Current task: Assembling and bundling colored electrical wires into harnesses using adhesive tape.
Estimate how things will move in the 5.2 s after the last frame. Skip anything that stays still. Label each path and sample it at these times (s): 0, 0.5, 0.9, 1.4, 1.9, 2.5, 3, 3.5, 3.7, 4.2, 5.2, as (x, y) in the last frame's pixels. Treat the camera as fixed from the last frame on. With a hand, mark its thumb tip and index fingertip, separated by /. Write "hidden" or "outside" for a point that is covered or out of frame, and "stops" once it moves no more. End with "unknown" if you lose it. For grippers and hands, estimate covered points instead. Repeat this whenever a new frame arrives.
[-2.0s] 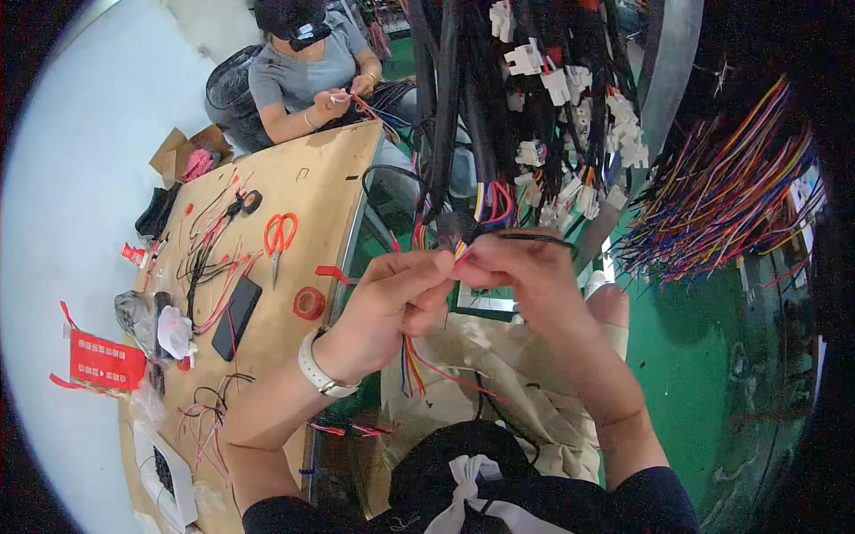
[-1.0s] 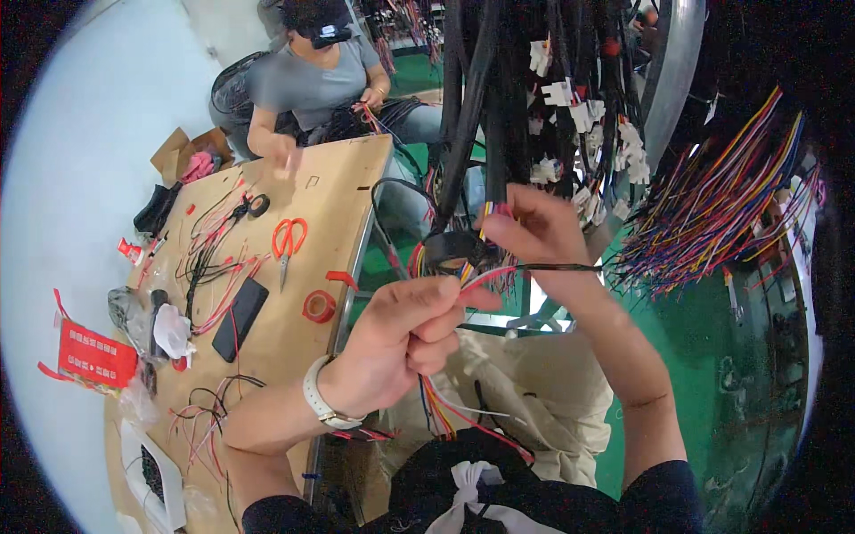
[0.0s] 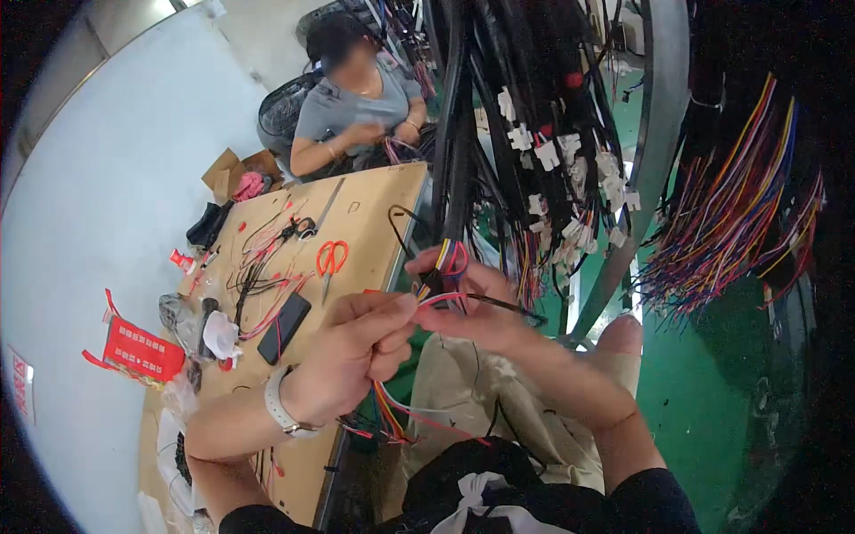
multicolored wire bundle: (427, 296) (429, 291) (450, 289) (450, 280) (454, 289) (446, 281) (439, 288) (423, 281) (434, 284) (452, 293) (468, 279)
black tape roll: (430, 282) (447, 331) (431, 252) (476, 237) (464, 248) (432, 241) (435, 256) (469, 290) (490, 286) (427, 259) (517, 302)
blue wire: hidden hidden hidden hidden hidden hidden hidden (508, 247) (526, 239) (535, 249) (565, 259)
left hand: (411, 293)/(431, 325) (411, 302)/(418, 322) (421, 298)/(429, 304) (442, 286)/(452, 300) (448, 292)/(455, 318) (439, 287)/(445, 315) (424, 286)/(441, 322) (404, 281)/(423, 313) (422, 286)/(439, 314) (436, 313)/(461, 309) (425, 311)/(460, 263)
right hand: (422, 331)/(412, 277) (435, 365)/(485, 231) (447, 382)/(498, 221) (451, 291)/(500, 207) (471, 296)/(473, 248) (447, 267)/(469, 234) (450, 328)/(437, 242) (474, 327)/(439, 261) (499, 302)/(465, 223) (434, 268)/(471, 192) (503, 319)/(514, 205)

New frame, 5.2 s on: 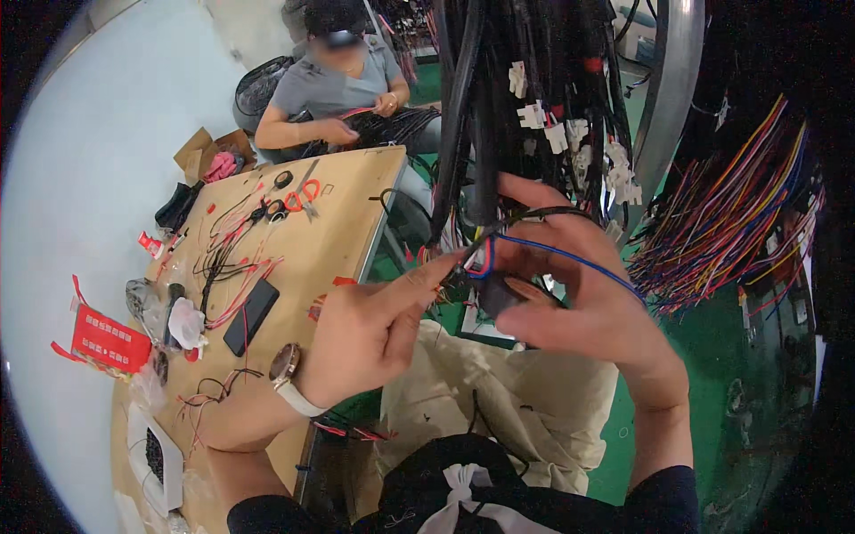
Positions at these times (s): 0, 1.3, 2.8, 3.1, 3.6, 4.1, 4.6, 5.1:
multicolored wire bundle: (454, 271) (447, 244) (479, 331) (489, 347) (481, 329) (481, 313) (450, 244) (450, 244)
black tape roll: (502, 296) (443, 208) (461, 235) stops
blue wire: (561, 254) (542, 296) (482, 352) (495, 399) (488, 409) (472, 449) (382, 367) (365, 297)
left hand: (404, 306)/(445, 253) (423, 259)/(447, 287) (473, 384)/(484, 395) (488, 425)/(506, 435) (483, 458)/(501, 453) (469, 462)/(486, 455) (381, 399)/(386, 397) (334, 336)/(335, 322)
right hand: (501, 319)/(510, 192) (444, 265)/(425, 218) (507, 383)/(494, 373) (493, 422)/(479, 413) (478, 442)/(466, 435) (476, 401)/(462, 401) (383, 384)/(371, 370) (343, 348)/(335, 337)

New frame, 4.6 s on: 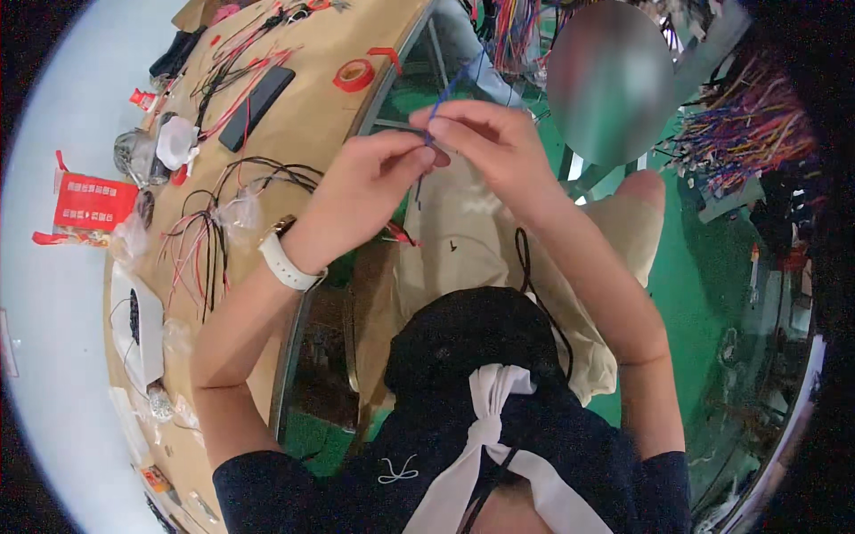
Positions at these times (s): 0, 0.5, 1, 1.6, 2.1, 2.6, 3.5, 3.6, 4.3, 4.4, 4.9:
blue wire: (438, 109) (420, 40) (417, 93) (410, 93) (420, 100) (411, 102) (376, 106) (377, 106) (364, 108) stops
left hand: (431, 154)/(434, 161) (373, 80)/(376, 65) (354, 137)/(360, 116) (337, 135)/(340, 113) (345, 157)/(355, 123) (339, 152)/(352, 124) (343, 147)/(346, 128) (343, 147)/(346, 128) (332, 151)/(343, 118) (334, 149)/(345, 116) (346, 139)/(347, 122)
right hand: (441, 126)/(421, 115) (379, 104)/(371, 89) (385, 56)/(385, 53) (378, 67)/(377, 59) (381, 61)/(378, 51) (381, 56)/(382, 49) (392, 57)/(396, 46) (392, 57)/(397, 46) (396, 54)/(403, 42) (396, 54)/(403, 42) (397, 57)/(397, 48)

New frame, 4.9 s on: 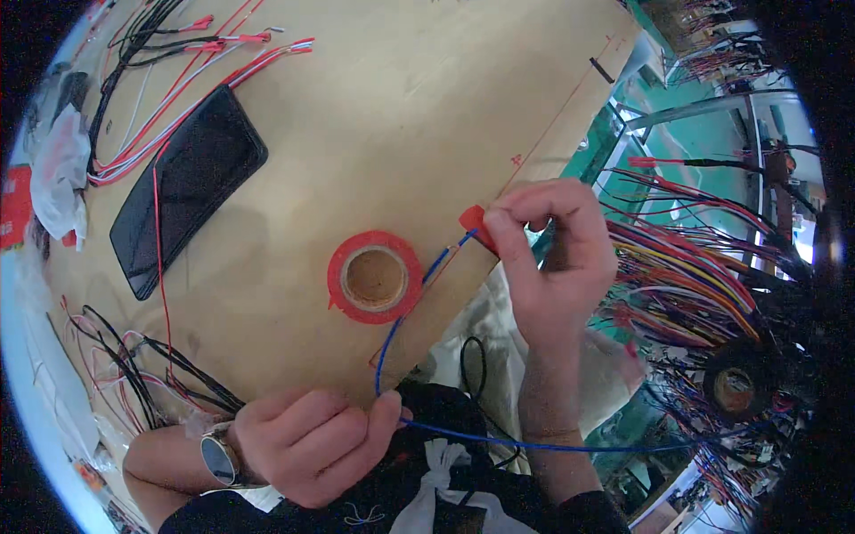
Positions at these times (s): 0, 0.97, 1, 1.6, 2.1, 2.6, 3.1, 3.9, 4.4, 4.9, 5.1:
blue wire: (441, 430) (501, 451) (525, 458) (469, 416) (418, 309) (419, 297) (429, 295) (434, 288) (439, 283) (452, 286) (454, 288)
left hand: (370, 409)/(385, 405) (450, 481)/(470, 454) (463, 493)/(492, 469) (412, 427)/(423, 413) (388, 420)/(396, 408) (376, 415)/(397, 401) (364, 424)/(384, 403) (370, 424)/(382, 403) (367, 424)/(383, 401) (374, 431)/(394, 410) (376, 429)/(387, 408)
right hand: (500, 219)/(519, 219) (427, 318)/(440, 306) (428, 318)/(440, 309) (506, 202)/(509, 185) (497, 207)/(519, 197) (503, 209)/(544, 202) (506, 215)/(551, 206) (507, 214)/(560, 208) (506, 211)/(560, 209) (516, 204)/(567, 208) (516, 205)/(567, 211)

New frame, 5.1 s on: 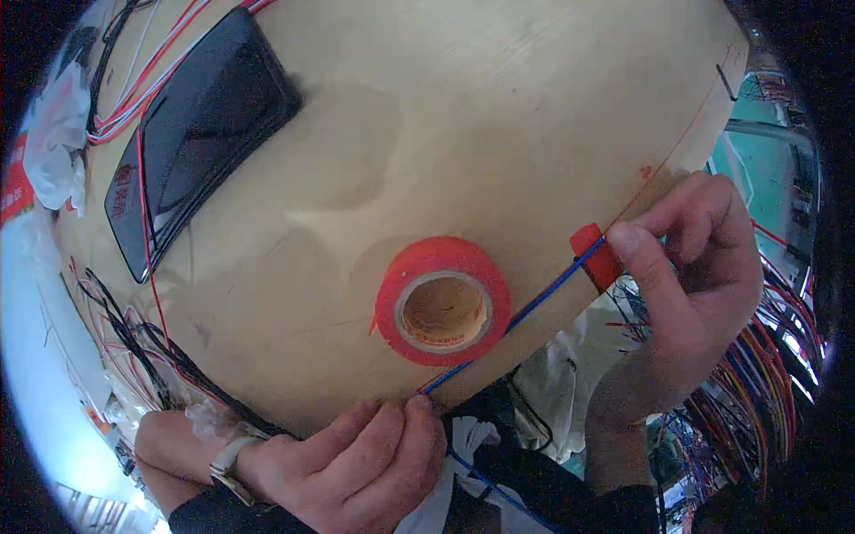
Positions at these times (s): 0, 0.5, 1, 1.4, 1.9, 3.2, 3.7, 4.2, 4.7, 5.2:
blue wire: (524, 312) (513, 310) (472, 456) (470, 404) (581, 504) (622, 512) (633, 459) (614, 481) (617, 494) (622, 513)
red tape roll: (442, 302) (442, 302) (420, 266) (544, 315) (554, 488) (579, 515) (604, 492) (592, 495) (583, 513) (584, 517)
smartphone: (198, 136) (198, 136) (198, 136) (198, 136) (198, 136) (198, 136) (198, 136) (111, 50) (215, 429) (215, 429)
left hand: (401, 446)/(417, 427) (394, 446)/(415, 424) (391, 445)/(407, 414) (387, 417)/(414, 402) (525, 532)/(531, 514) (611, 509)/(636, 509) (526, 363)/(638, 383) (57, 125)/(64, 95) (616, 504)/(669, 483) (615, 511)/(636, 513)
right hand: (616, 220)/(674, 248) (618, 221)/(675, 247) (468, 327)/(422, 267) (540, 384)/(615, 368) outside/(584, 481) outside/(615, 524) (617, 499)/(627, 501) (608, 504)/(622, 500) outside/(615, 522) outside/(617, 519)

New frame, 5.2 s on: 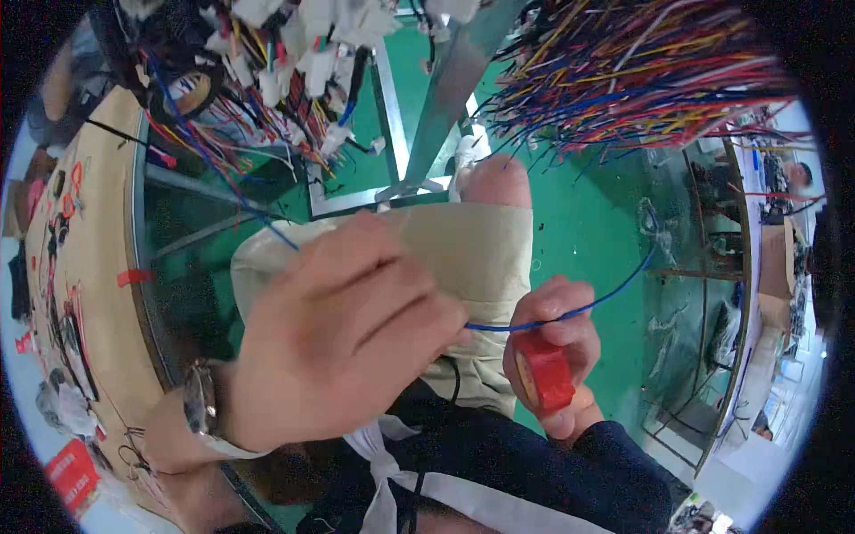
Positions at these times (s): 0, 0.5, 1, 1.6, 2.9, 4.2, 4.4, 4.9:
blue wire: (488, 327) (495, 387) (496, 390) (453, 401) (358, 363) (116, 301) (121, 333) (164, 358)
red tape roll: (542, 372) (544, 420) (558, 430) (635, 399) (499, 423) (243, 362) (153, 324) (165, 308)
left hand: (429, 342)/(451, 308) (419, 393)/(473, 386) (423, 394)/(463, 396) (398, 401)/(405, 366) (267, 365)/(282, 369) (175, 406)/(170, 393) (143, 404)/(136, 388) (149, 391)/(153, 390)
right hand: (528, 420)/(535, 336) (527, 469)/(539, 389) (544, 474)/(558, 386) (624, 391)/(649, 350) (484, 436)/(506, 422) (257, 382)/(214, 330) (168, 344)/(143, 309) (186, 326)/(143, 296)

